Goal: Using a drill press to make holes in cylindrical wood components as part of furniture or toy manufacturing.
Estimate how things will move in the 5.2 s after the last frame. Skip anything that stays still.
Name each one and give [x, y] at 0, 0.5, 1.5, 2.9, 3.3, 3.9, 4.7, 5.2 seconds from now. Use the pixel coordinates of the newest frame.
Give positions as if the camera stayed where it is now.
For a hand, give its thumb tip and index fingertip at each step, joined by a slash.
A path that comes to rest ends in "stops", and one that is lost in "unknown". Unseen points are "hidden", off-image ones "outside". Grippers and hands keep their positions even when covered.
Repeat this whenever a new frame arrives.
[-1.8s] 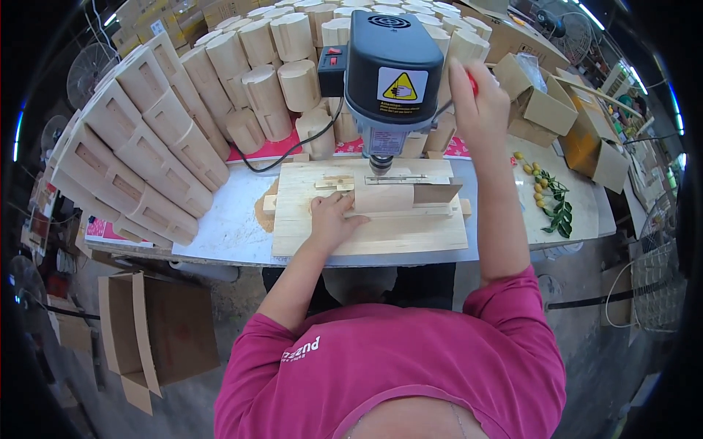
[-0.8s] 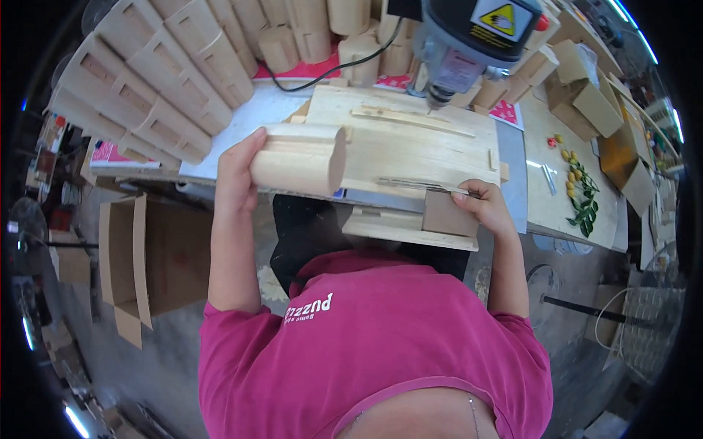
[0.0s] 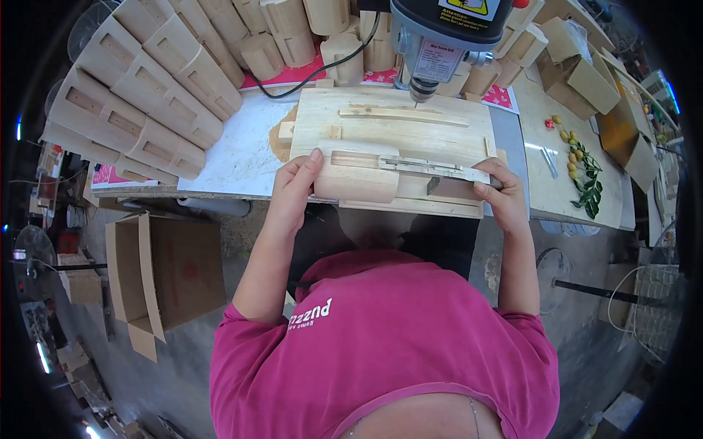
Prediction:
grooved wooden cylinder: [357, 173] [390, 165] [391, 126] [390, 127] [386, 126] [414, 125] stops
wooden jig with metal guide strip: [437, 188] [444, 176] [438, 133] [438, 134] [433, 133] [462, 134] [452, 132] [462, 134]
drill press feed lever with red knob: [520, 3] [520, 3] [520, 3] [481, 108] [480, 107] outside [482, 103] outside
left hand: [314, 149]/[329, 166] [353, 145]/[363, 162] [370, 155]/[362, 127] [369, 155]/[361, 134] [368, 155]/[359, 134] [395, 154]/[387, 122] [394, 152]/[385, 131] [394, 153]/[384, 123]
right hand: [472, 187]/[471, 174] [457, 180]/[458, 164] [451, 130]/[455, 110] [470, 122]/[469, 118] [468, 120]/[467, 119] outside [466, 119]/[466, 117] outside

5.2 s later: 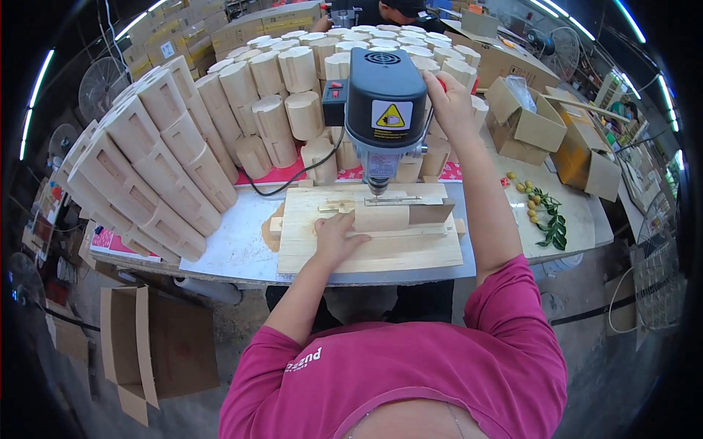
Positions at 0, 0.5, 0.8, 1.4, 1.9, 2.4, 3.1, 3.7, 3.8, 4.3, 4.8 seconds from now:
grooved wooden cylinder: [382, 214] [377, 226] [324, 260] [286, 271] [311, 265] [361, 259] [363, 215] stops
wooden jig with metal guide strip: [422, 214] [417, 229] [409, 270] [392, 286] [406, 267] [406, 260] [403, 217] stops
drill press feed lever with red knob: [439, 86] [434, 95] [434, 95] [434, 95] [434, 95] [434, 95] [434, 95] [440, 95] [441, 95] [431, 178] [433, 176]
left hand: [366, 240]/[356, 215] [357, 251]/[352, 233] [304, 271]/[299, 261] [259, 253]/[263, 268] [285, 246]/[291, 260] [337, 246]/[339, 256] [350, 245]/[336, 218] stops
right hand: [428, 76]/[430, 83] [432, 225]/[435, 212] [431, 248]/[428, 247] [419, 269]/[420, 257] [447, 253]/[443, 243] [431, 251]/[430, 241] [414, 215]/[421, 196] [448, 76]/[441, 76] [438, 74]/[428, 79] [430, 187]/[434, 198] [432, 180]/[436, 188]

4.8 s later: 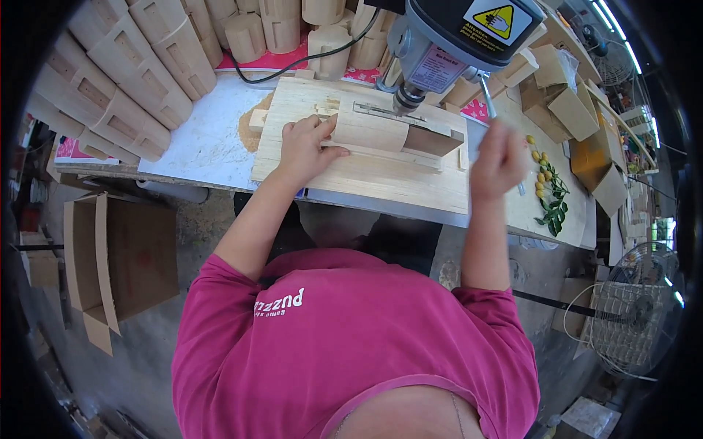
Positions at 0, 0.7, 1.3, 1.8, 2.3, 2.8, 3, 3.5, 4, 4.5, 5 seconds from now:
grooved wooden cylinder: [370, 127] [396, 131] [398, 130] [401, 129] [380, 146] [241, 155] [220, 139] [103, 181] [67, 142] [80, 123] [71, 137]
wooden jig with metal guide strip: [418, 140] [443, 147] [438, 146] [446, 148] [428, 168] [392, 222] [391, 208] [392, 211] [396, 209] [403, 208] [393, 208]
drill press feed lever with red knob: [492, 112] [515, 86] [476, 120] [541, 31] [532, 27] stops
left hand: [346, 154]/[339, 119] [369, 156]/[358, 133] [371, 156]/[365, 122] [372, 156]/[366, 122] [345, 167]/[345, 138] [198, 139]/[220, 137] [186, 142]/[219, 131] [96, 187]/[84, 180] [70, 138]/[58, 141] [83, 118]/[71, 117] [73, 148]/[61, 161]
right hand: [488, 116]/[486, 127] [528, 66]/[529, 82] [462, 131]/[460, 127] [526, 17]/[520, 19] [450, 166]/[452, 155] [417, 196]/[417, 197] [418, 184]/[418, 186] [416, 185]/[416, 184] [421, 187]/[422, 186] [427, 186]/[428, 186] [421, 190]/[423, 191]

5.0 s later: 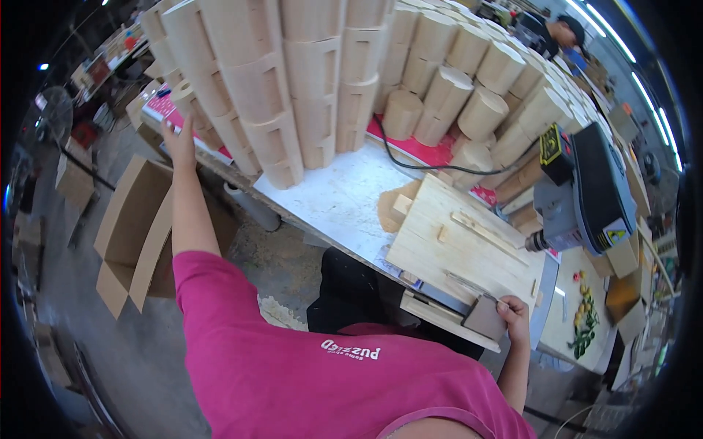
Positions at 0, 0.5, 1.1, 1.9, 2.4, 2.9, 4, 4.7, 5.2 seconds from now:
grooved wooden cylinder: [402, 114] [402, 116] [400, 132] [420, 238] [423, 260] [437, 272] [484, 251] [473, 240] [472, 240]
wooden jig with metal guide strip: [472, 314] [470, 317] [471, 315] [498, 300] [495, 302] [493, 302] [516, 280] [512, 268] [510, 266]
left hand: [189, 116]/[167, 118] [405, 132]/[391, 106] [409, 143]/[389, 118] [448, 240]/[455, 215] [449, 265]/[458, 250] [466, 266]/[470, 256] [464, 274]/[467, 245] [452, 260]/[462, 233] [452, 260]/[459, 235]
right hand: [499, 306]/[498, 306] [492, 309]/[493, 305] [488, 308]/[488, 303] [517, 307]/[521, 297] [514, 305]/[518, 295] [513, 305]/[517, 295] [523, 286]/[537, 278] [540, 268]/[551, 258] [627, 203]/[619, 203]

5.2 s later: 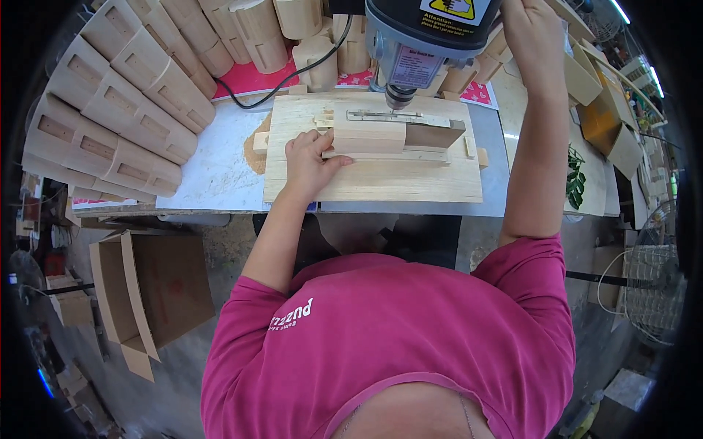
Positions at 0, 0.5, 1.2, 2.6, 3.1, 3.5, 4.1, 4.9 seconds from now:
grooved wooden cylinder: [369, 131] [369, 132] [391, 130] [396, 131] [391, 135] [266, 196] [315, 201] [395, 142]
wooden jig with metal guide strip: [421, 136] [420, 137] [442, 137] [445, 138] [440, 147] [422, 227] [420, 211] [441, 156]
drill press feed lever with red knob: [506, 16] [477, 89] [508, 33] hidden hidden hidden hidden hidden
left hand: [348, 163]/[340, 135] [349, 164]/[339, 137] [365, 160]/[357, 132] [372, 161]/[362, 132] [371, 162]/[364, 140] [236, 177]/[245, 176] [285, 177]/[287, 200] [378, 175]/[361, 140]
right hand: outside [482, 113]/[477, 106] [505, 10]/[509, 27] outside [449, 146]/[453, 128] [440, 204]/[440, 203] [456, 209]/[456, 190] [451, 153]/[459, 137]

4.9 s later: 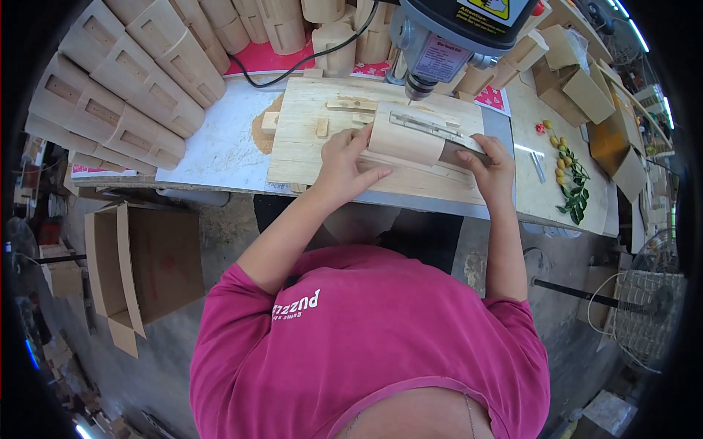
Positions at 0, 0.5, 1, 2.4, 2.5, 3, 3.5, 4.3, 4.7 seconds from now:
grooved wooden cylinder: [408, 135] [384, 121] [381, 120] [410, 123] [410, 124] [410, 124] [409, 125] [404, 137] [270, 170]
wooden jig with metal guide strip: [453, 154] [432, 132] [432, 132] [458, 137] [458, 137] [457, 137] [456, 138] [451, 155] [427, 218]
drill press feed lever with red knob: hidden hidden hidden [524, 27] [527, 23] [500, 98] [497, 101] [515, 19] [515, 19]
left hand: [387, 166]/[374, 128] [359, 151]/[351, 119] [356, 152]/[350, 121] [384, 152]/[378, 122] [383, 152]/[377, 122] [382, 153]/[376, 123] [380, 152]/[375, 122] [377, 162]/[370, 139] [247, 155]/[248, 166]
right hand: [462, 152]/[471, 138] [440, 131]/[449, 113] outside outside outside [497, 114]/[492, 115] [493, 109]/[494, 101] [457, 152]/[461, 137] [444, 196]/[445, 195]

